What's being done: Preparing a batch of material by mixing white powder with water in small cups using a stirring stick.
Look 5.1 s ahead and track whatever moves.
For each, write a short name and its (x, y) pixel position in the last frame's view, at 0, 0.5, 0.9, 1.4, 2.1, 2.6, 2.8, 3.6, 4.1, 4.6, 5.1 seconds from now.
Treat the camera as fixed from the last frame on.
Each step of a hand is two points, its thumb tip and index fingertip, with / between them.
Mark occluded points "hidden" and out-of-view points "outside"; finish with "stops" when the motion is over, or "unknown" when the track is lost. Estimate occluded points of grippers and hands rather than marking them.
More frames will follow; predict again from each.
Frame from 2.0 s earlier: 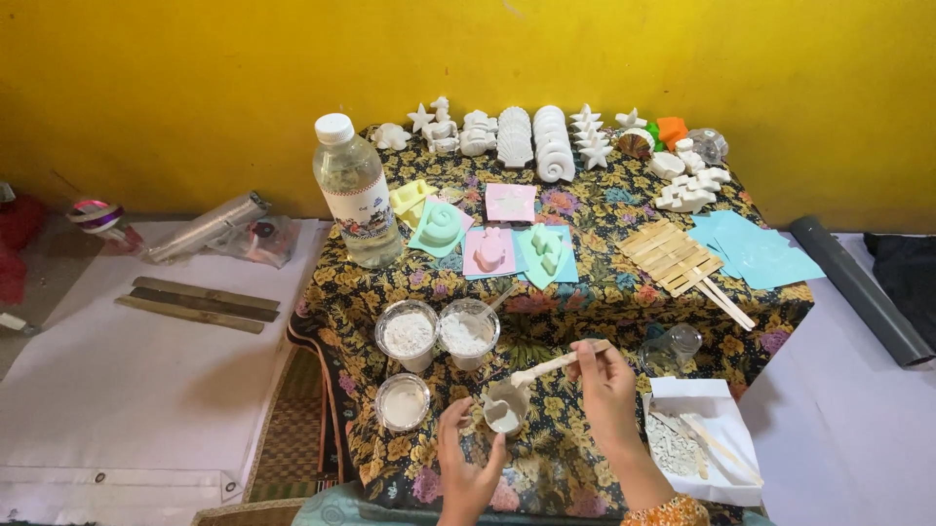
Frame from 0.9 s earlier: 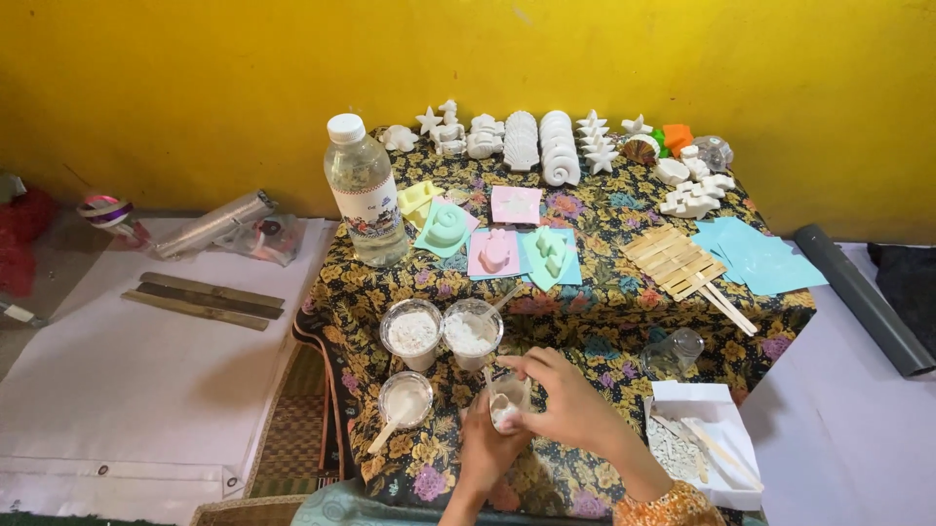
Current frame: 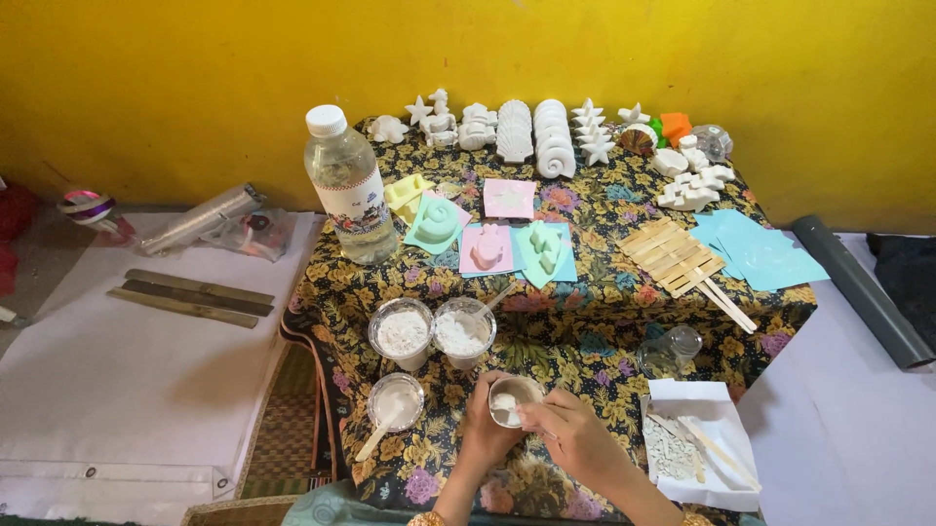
small plastic mixing cup: (513, 402) (512, 405) (508, 402) (511, 405) (503, 402) (505, 402) (515, 403) (510, 408) (510, 404) (523, 396) (529, 383)
clear plastic spoon: (516, 406) (514, 395) (522, 412) (527, 410) (510, 403) (521, 394) (531, 407) (509, 398) (520, 417) (527, 399) (540, 401)
left hand: (539, 418)/(510, 382) (538, 417)/(514, 383) (530, 410)/(500, 376) (536, 417)/(505, 380) (530, 412)/(497, 377) (528, 409)/(496, 377) (526, 406)/(494, 376) (533, 416)/(501, 377) (534, 415)/(499, 374) (550, 407)/(520, 368) (557, 394)/(528, 360)
right hand: (535, 429)/(523, 411) (534, 405)/(526, 405) (531, 436)/(528, 423) (558, 426)/(538, 416) (535, 417)/(516, 403) (538, 411)/(526, 408) (533, 418)/(537, 424) (540, 408)/(522, 404) (531, 434)/(527, 424) (547, 423)/(532, 408) (565, 415)/(545, 408)

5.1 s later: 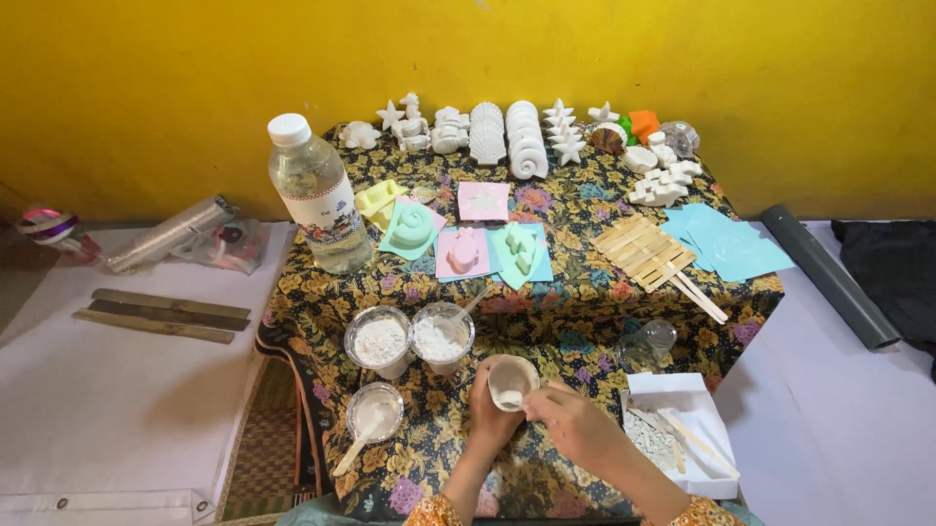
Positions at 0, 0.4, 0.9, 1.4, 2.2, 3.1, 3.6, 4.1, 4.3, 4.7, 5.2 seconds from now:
small plastic mixing cup: (512, 384) (512, 383) (514, 375) (520, 383) (524, 382) (534, 377) (527, 389) (535, 386) (536, 378) (547, 368) (542, 375)
clear plastic spoon: (521, 402) (519, 396) (524, 389) (534, 393) (543, 388) (558, 382) (546, 393) (550, 391) (543, 369) (571, 374) (564, 381)
left hand: (539, 394)/(510, 361) (538, 395)/(504, 359) (535, 381)/(506, 351) (543, 392)/(507, 353) (550, 395)/(516, 350) (559, 387)/(523, 352) (556, 406)/(522, 355) (557, 413)/(543, 360) (560, 401)/(552, 357) (571, 379)/(540, 340) (567, 388)/(535, 342)
right hand: (548, 414)/(527, 408) (545, 407)/(529, 405) (541, 414)/(526, 397) (544, 407)/(540, 394) (570, 398)/(548, 404) (581, 390)/(565, 382) (590, 402)/(557, 413) (598, 393)/(572, 413) (585, 375)/(563, 389) (598, 389)/(580, 382) (612, 396)/(581, 406)

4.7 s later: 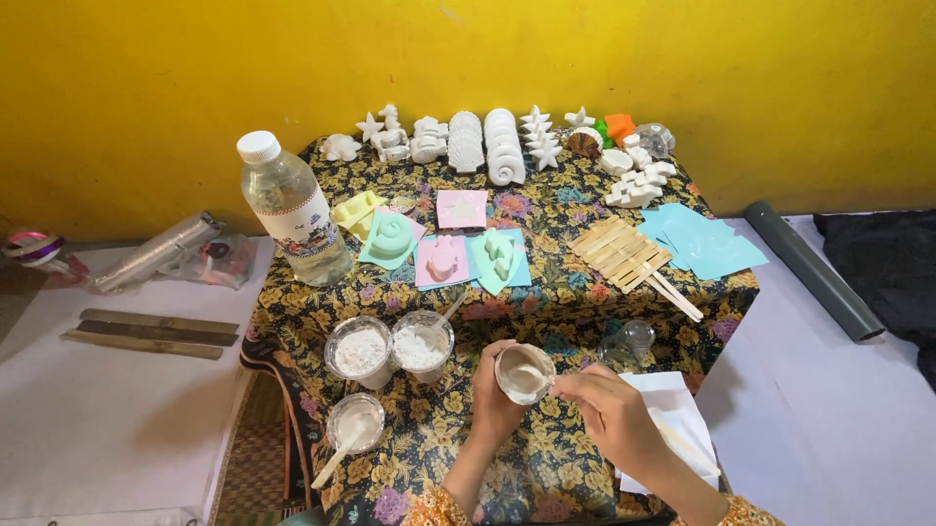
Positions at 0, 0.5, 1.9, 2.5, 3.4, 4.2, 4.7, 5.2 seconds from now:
small plastic mixing cup: (524, 374) (520, 382) (532, 385) (530, 376) (542, 391) (539, 389) (527, 385) (535, 394)
clear plastic spoon: (546, 380) (539, 388) (536, 383) (560, 384) (546, 382) (567, 389) (553, 379) (573, 390)
left hand: (548, 384)/(516, 347) (545, 394)/(512, 348) (559, 403)/(529, 353) (549, 374)/(513, 344) (567, 405)/(534, 352) (561, 420)/(538, 350) (549, 393)/(516, 346) (562, 399)/(525, 356)
right hand: (572, 393)/(554, 388) (585, 400)/(554, 412) (559, 395)/(550, 407) (576, 401)/(562, 390) (579, 391)/(558, 407) (610, 370)/(561, 387) (589, 397)/(565, 407) (599, 404)/(570, 404)

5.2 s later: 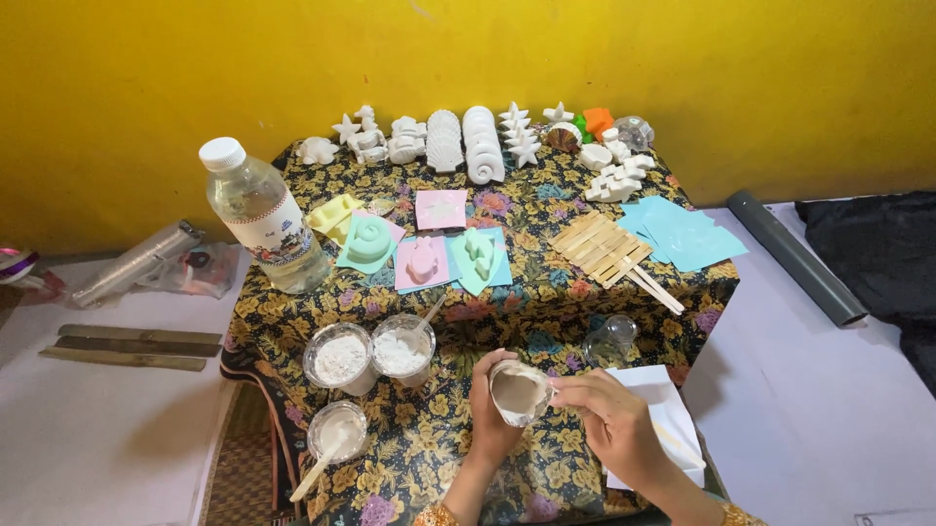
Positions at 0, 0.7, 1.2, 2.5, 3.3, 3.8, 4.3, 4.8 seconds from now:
small plastic mixing cup: (519, 392) (505, 379) (514, 377) hidden (503, 380) (489, 376) (480, 379) (477, 391)
clear plastic spoon: (547, 389) (504, 375) stops
yellow silicone mold: (333, 216) (333, 216) (333, 216) (329, 226) (518, 226) (552, 396) (512, 406) (504, 407)
left hand: (546, 395)/(508, 353) (534, 388)/(500, 349) (512, 398)/(498, 353) (505, 387)/(479, 360) (519, 399)/(490, 378) (511, 392)/(473, 374) (493, 405)/(464, 377) (493, 403)/(471, 380)
right hand: (582, 399)/(553, 401) (524, 416)/(546, 329) (498, 397)/(508, 370) (334, 236)/(322, 221) (540, 208)/(536, 228) (563, 394)/(580, 380) (513, 390)/(536, 354) (404, 306)/(410, 326)

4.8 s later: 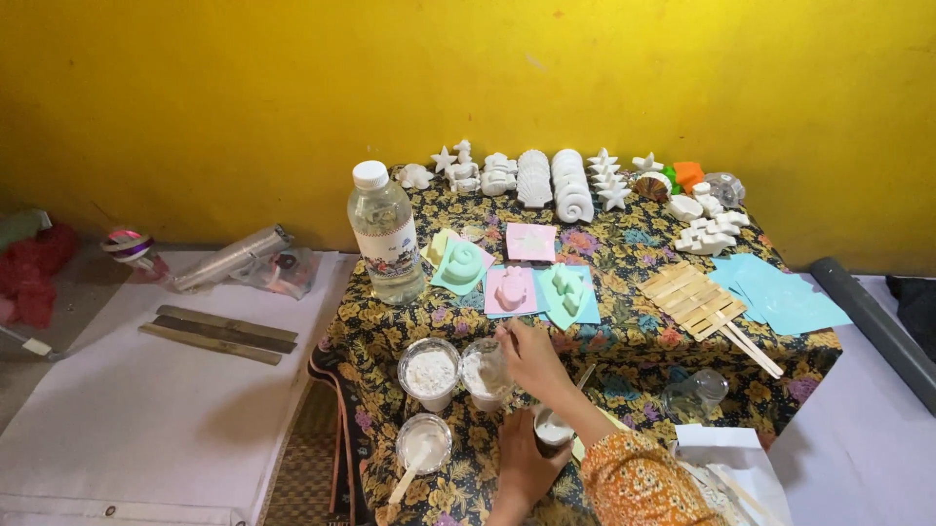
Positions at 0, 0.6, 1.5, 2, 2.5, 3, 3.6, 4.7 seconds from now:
small plastic mixing cup: (553, 427) (550, 426) (556, 421) (550, 421) (551, 421) (580, 426) (587, 436) (591, 435)
clear plastic spoon: (582, 381) (582, 381) (582, 381) (582, 381) (582, 381) (595, 420) (607, 440) (617, 432)
clear plastic spoon: (496, 355) (522, 349) (608, 388) (539, 357) (502, 351) stops
left hand: (569, 441)/(547, 414) (569, 444)/(538, 407) (569, 446)/(542, 405) (570, 446)/(537, 408) (564, 439)/(541, 407) (612, 447)/(578, 397) (612, 446)/(585, 398) (619, 452)/(590, 398)
right hand: (498, 331)/(500, 351) (531, 333)/(520, 348) (630, 380)/(613, 390) (557, 360)/(549, 367) (595, 371)/(621, 340) (593, 424)/(592, 413) (634, 459)/(620, 450) (636, 455)/(627, 449)

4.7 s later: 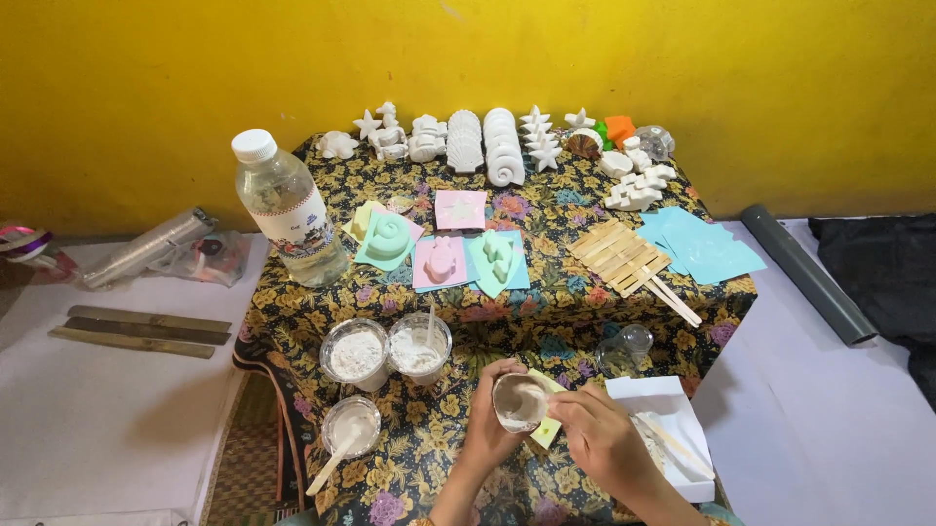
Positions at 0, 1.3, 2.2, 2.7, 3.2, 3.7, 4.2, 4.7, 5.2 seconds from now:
clear plastic spoon: (541, 397) (532, 410) (542, 413) (520, 409) (531, 416) (525, 410) (536, 417) (521, 417) (538, 404)
left hand: (546, 416)/(518, 365) (552, 428)/(526, 363) (549, 437)/(529, 375) (549, 436)/(525, 371) (541, 422)/(505, 364) (541, 426)/(507, 363) (539, 416)/(502, 365) (548, 429)/(517, 368) (534, 405)/(503, 373)
right hand: (563, 416)/(553, 412) (559, 427)/(546, 423) (575, 428)/(558, 433) (563, 428)/(538, 427) (558, 422)/(542, 419) (553, 429)/(549, 428) (561, 440)/(550, 438) (545, 438)/(549, 438) (562, 428)/(551, 423)

